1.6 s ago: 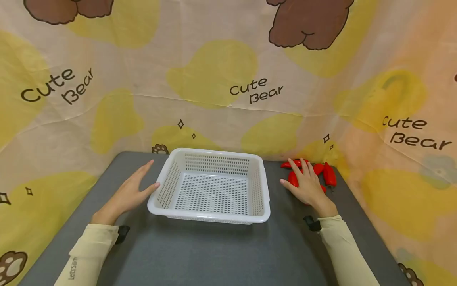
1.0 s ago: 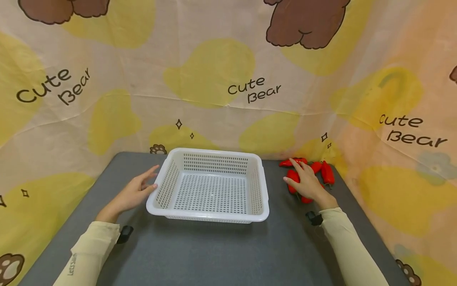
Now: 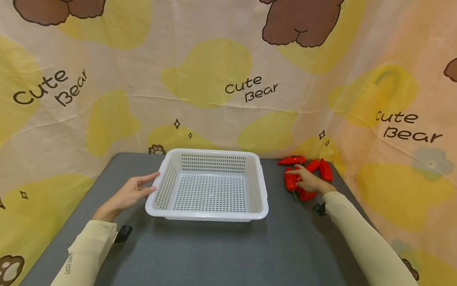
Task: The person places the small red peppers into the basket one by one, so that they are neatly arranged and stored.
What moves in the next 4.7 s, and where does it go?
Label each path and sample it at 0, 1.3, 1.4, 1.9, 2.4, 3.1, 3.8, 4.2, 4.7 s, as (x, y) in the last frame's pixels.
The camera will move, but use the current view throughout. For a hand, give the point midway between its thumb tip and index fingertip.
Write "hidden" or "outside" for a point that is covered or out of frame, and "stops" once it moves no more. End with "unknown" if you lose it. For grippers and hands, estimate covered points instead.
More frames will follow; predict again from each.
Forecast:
small red pepper: (291, 180) (285, 172) (285, 168) (288, 161) (286, 154) (276, 152) (256, 156) (244, 155) (232, 157)
right hand: (291, 179) (282, 171) (282, 169) (285, 157) (287, 146) (274, 146) (253, 149) (241, 148) (230, 150)

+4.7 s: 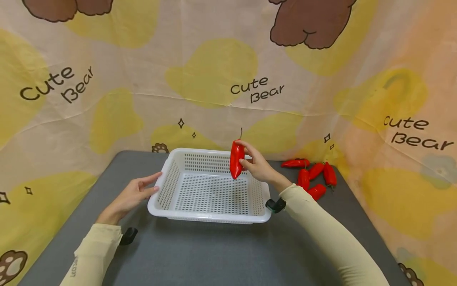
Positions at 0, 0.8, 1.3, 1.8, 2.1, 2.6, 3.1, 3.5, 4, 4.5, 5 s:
small red pepper: (236, 159) (215, 163) (206, 169) (193, 172) (191, 172) (187, 177) (183, 192) (179, 194) stops
right hand: (234, 151) (213, 156) (203, 163) (191, 167) (189, 166) (184, 171) (179, 186) (177, 188) (176, 190) (179, 187) (185, 183)

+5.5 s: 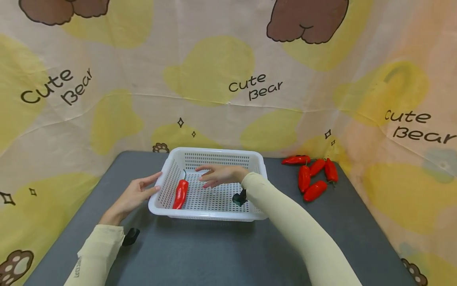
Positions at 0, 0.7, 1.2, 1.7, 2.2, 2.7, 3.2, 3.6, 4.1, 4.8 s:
right hand: (194, 177) (218, 168) (232, 162) (244, 158) (258, 154) (270, 154) (282, 156) (290, 156) (300, 161) (300, 173)

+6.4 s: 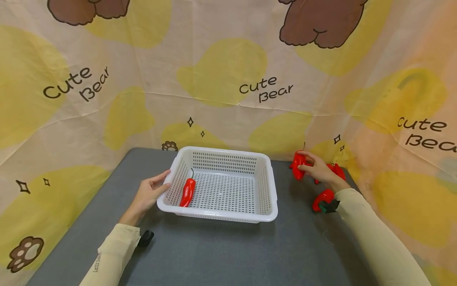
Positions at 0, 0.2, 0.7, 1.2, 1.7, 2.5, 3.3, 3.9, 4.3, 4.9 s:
small red pepper: (298, 165) (295, 163) (288, 161) (280, 158) (271, 155) (259, 154) (245, 155) (232, 157) (224, 160) (214, 167)
right hand: (295, 159) (291, 157) (284, 155) (276, 152) (267, 149) (255, 148) (241, 150) (228, 151) (219, 156) (209, 163)

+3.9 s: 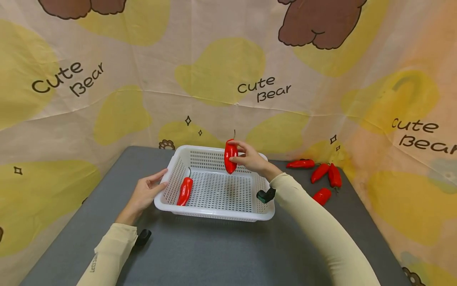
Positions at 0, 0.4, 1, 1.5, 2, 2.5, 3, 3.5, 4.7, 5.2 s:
small red pepper: (231, 156) (223, 160) (212, 167) (207, 172) (202, 179) (197, 185) (197, 191) stops
right hand: (226, 151) (217, 155) (207, 163) (201, 168) (197, 175) (195, 180) (195, 188) (194, 193) (208, 177) (226, 169)

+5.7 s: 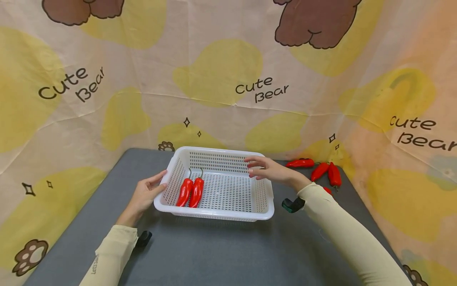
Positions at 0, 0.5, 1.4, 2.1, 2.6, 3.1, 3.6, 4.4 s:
small red pepper: (327, 191) (327, 191) (327, 191) (327, 191) (327, 191) (318, 198) stops
right hand: (243, 167) (258, 171) (287, 180) (311, 186) (322, 193) (321, 194) (315, 193) (313, 195)

